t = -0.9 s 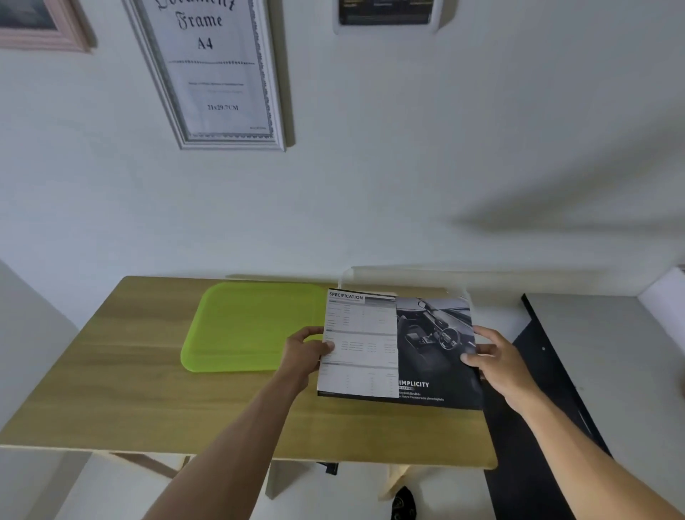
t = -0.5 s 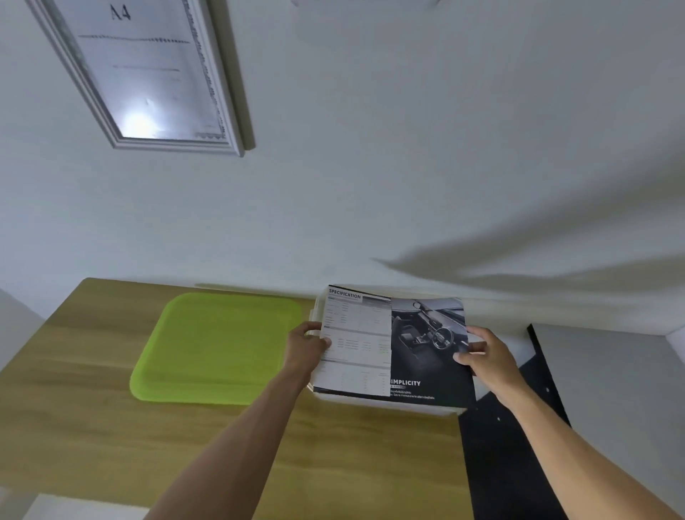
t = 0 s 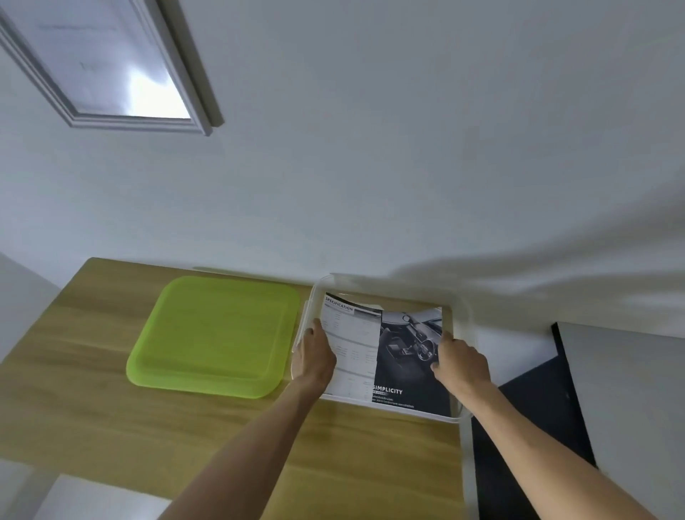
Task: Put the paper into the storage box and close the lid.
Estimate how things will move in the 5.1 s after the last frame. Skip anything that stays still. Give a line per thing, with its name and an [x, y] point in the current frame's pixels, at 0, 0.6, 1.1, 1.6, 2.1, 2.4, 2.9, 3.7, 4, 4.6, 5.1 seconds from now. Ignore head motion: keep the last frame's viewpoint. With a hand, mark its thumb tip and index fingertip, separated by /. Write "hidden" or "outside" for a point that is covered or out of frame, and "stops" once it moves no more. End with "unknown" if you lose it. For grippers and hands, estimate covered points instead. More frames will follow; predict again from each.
green plastic lid: [217, 335] [217, 335] [217, 335] [217, 335] [216, 336] [208, 338] [202, 316] [361, 339] [389, 342] [384, 349] [381, 355]
left hand: [317, 348]/[318, 326] [339, 380]/[341, 353] [329, 330]/[325, 317] [199, 316]/[190, 297] [159, 342]/[135, 331] [147, 340]/[130, 330] [134, 326]/[125, 313] [293, 338]/[280, 336] [324, 342]/[310, 340] [325, 350]/[297, 348] [320, 363]/[291, 352]
right hand: [437, 361]/[446, 341] [402, 388]/[404, 346] [369, 340]/[379, 312] [241, 322]/[260, 293] [247, 343]/[293, 323] [235, 357]/[276, 339] [233, 331]/[277, 307] [418, 360]/[430, 344] [449, 363]/[464, 348] [441, 364]/[462, 353] [436, 368]/[457, 359]

